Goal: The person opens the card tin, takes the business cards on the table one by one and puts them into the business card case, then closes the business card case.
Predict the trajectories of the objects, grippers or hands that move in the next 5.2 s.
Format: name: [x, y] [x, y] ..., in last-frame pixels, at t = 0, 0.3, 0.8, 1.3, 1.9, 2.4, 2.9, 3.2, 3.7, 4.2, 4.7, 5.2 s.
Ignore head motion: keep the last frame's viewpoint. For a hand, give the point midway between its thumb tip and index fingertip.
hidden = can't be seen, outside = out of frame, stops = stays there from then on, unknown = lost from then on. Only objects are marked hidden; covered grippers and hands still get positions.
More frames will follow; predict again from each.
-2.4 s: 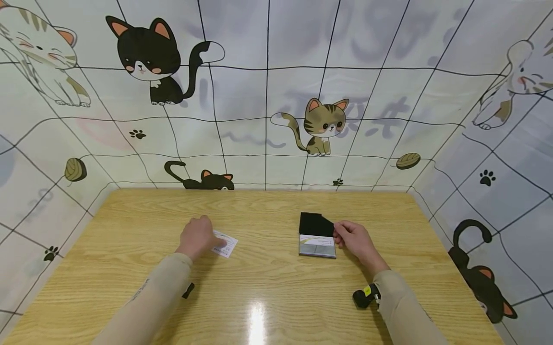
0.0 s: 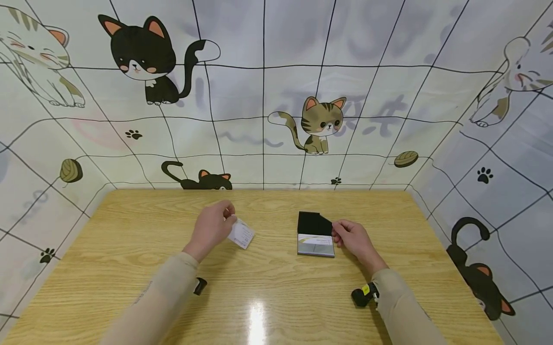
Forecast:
white business card: [241, 234] [258, 228] [286, 229] [302, 230] [316, 234] [316, 233] [317, 235] [316, 236] stops
left hand: [237, 218] [252, 216] [280, 219] [296, 221] [307, 223] [308, 225] [308, 226] [308, 228] [306, 236] [307, 237] [300, 237] [299, 245]

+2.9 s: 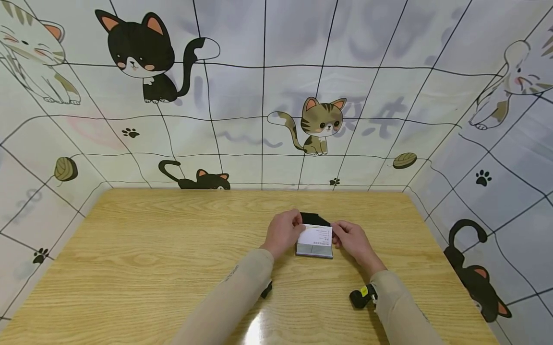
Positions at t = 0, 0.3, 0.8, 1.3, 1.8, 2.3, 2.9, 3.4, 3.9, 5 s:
left hand: [306, 227] [306, 229] [305, 237] [305, 238] [298, 238] [297, 246] [298, 240] [300, 239] [302, 238] [303, 244]

